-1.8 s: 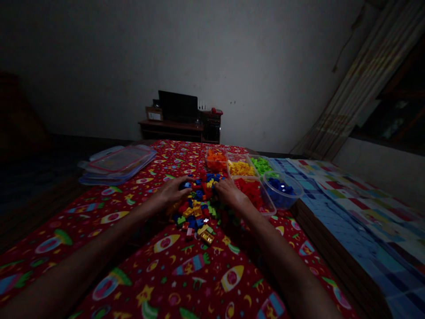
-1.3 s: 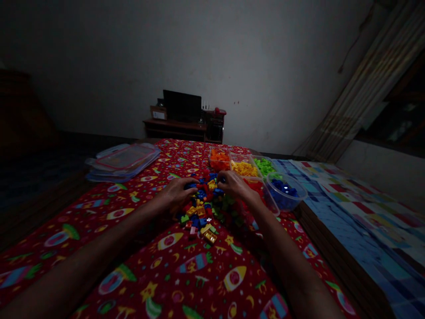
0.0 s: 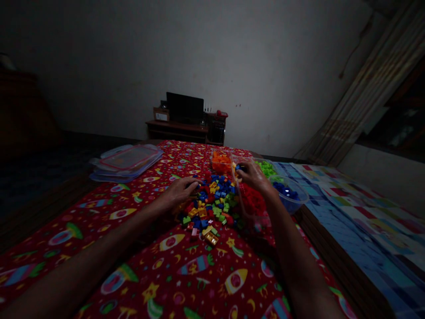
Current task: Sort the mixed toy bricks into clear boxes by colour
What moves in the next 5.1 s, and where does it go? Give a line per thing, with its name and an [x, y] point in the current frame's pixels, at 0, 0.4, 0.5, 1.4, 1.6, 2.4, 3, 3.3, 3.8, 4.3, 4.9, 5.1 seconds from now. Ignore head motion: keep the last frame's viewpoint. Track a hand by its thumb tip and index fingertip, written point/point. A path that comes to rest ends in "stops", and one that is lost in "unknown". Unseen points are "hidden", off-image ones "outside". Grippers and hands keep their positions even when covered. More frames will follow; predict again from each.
handful of blue bricks: [239, 168] [285, 172] hidden hidden hidden hidden hidden hidden hidden hidden hidden hidden
handful of blue bricks: hidden hidden hidden hidden hidden hidden hidden hidden [214, 189] [209, 185] [247, 166] [275, 164]
left hand: [201, 183]/[203, 185] [195, 181]/[198, 182] [191, 179]/[193, 180] [201, 194]/[202, 194] [202, 200]/[205, 198] [199, 203]/[206, 202] [197, 198]/[205, 198] [197, 200]/[205, 199] [197, 198]/[203, 198] [207, 189]/[206, 189] [203, 193]/[201, 194] [202, 193]/[203, 194]
right hand: [238, 172]/[235, 171] [284, 175]/[281, 175] [280, 173]/[279, 170] [211, 204]/[205, 195] [216, 199]/[208, 190] [218, 202]/[215, 199] [214, 204]/[209, 203] [214, 205]/[213, 204] [212, 196]/[212, 195] [211, 179]/[207, 189] [239, 167]/[239, 172] [270, 164]/[268, 166]

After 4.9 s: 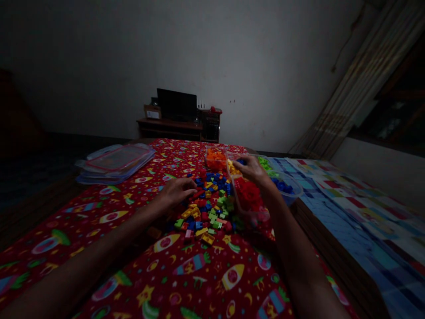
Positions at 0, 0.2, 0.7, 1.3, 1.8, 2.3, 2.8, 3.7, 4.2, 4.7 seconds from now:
pile of mixed toy bricks: [207, 207] [207, 207] [207, 207] [200, 225] [192, 209] [179, 221] stops
handful of blue bricks: [241, 162] [270, 160] hidden hidden hidden hidden hidden hidden hidden hidden
left hand: [197, 191]/[195, 192] [196, 192]/[197, 193] [198, 187]/[199, 189] [170, 233]/[175, 203] [189, 218]/[192, 198] [187, 195]/[191, 194] [183, 203]/[186, 203] [179, 205]/[183, 203] [182, 194]/[187, 192] [185, 208]/[190, 201]
right hand: [233, 164]/[233, 169] [264, 160]/[263, 162] [304, 165]/[299, 170] [240, 224]/[234, 217] [196, 222]/[188, 206] [205, 190]/[199, 188] [209, 203]/[205, 199] [193, 202]/[190, 196] [196, 196]/[194, 191] [194, 198]/[191, 193]

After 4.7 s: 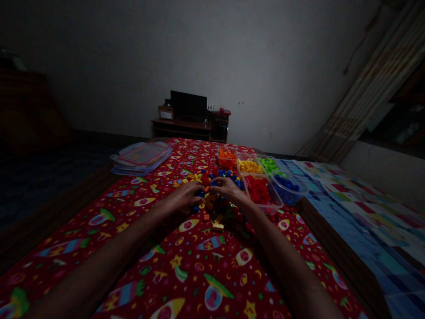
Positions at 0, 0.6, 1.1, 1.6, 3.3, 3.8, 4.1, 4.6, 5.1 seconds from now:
handful of blue bricks: [214, 183] [203, 186] [213, 183] [280, 164] hidden hidden hidden hidden hidden
left hand: [201, 199]/[205, 193] [203, 191]/[207, 176] [204, 185]/[206, 178] [187, 198]/[195, 195] [191, 195]/[195, 193] [190, 198]/[192, 196] [194, 197]/[196, 197] [186, 209]/[193, 204] [202, 188]/[202, 191]
right hand: [210, 189]/[207, 186] [201, 187]/[200, 186] [210, 180]/[211, 183] [279, 159]/[277, 160] [207, 200]/[203, 195] [208, 199]/[205, 197] [209, 201]/[203, 200] [211, 193]/[205, 191] [199, 194]/[198, 187]

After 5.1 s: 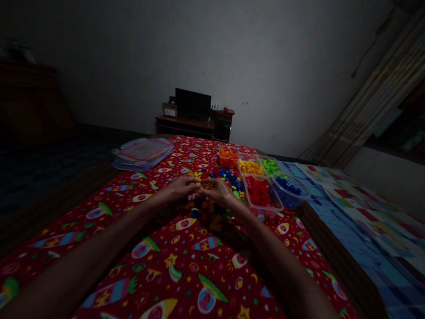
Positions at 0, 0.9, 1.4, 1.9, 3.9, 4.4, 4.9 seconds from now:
small bunch of yellow bricks: [203, 188] [210, 185] [248, 162] hidden hidden hidden hidden
handful of yellow bricks: hidden hidden hidden hidden [195, 173] [206, 183] [233, 159]
left hand: [201, 187]/[201, 190] [202, 181]/[204, 179] [180, 180]/[183, 175] [193, 180]/[193, 172] [200, 176]/[201, 172] [205, 171]/[205, 164] [188, 171]/[190, 170]
right hand: [198, 192]/[197, 185] [208, 186]/[209, 184] [244, 163]/[245, 163] [226, 164]/[223, 165] unknown

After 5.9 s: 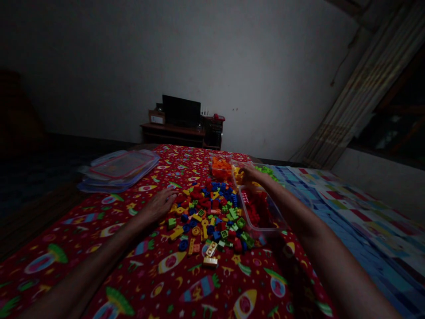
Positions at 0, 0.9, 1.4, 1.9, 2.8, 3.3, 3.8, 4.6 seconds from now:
left hand: [177, 196]/[178, 196] [178, 211]/[178, 208] [176, 208]/[179, 206] [181, 214]/[186, 213] [187, 211]/[189, 215] [192, 207]/[192, 205] [201, 215]/[199, 215] [204, 221]/[205, 220]
right hand: [244, 178]/[239, 174] [195, 223]/[194, 219] [202, 220]/[202, 217] [197, 233]/[195, 234] [211, 220]/[208, 218] [207, 201]/[206, 204] [212, 189]/[214, 192] [209, 198]/[208, 200]

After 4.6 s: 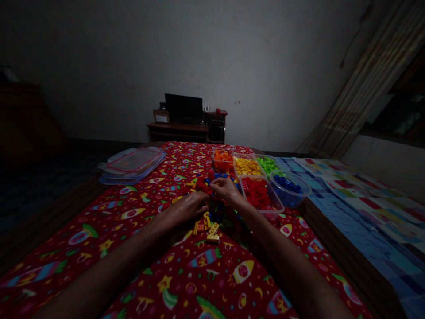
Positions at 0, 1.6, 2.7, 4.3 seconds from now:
left hand: [207, 206]/[208, 206] [210, 189]/[213, 174] [176, 202]/[184, 200] [177, 210]/[177, 209]

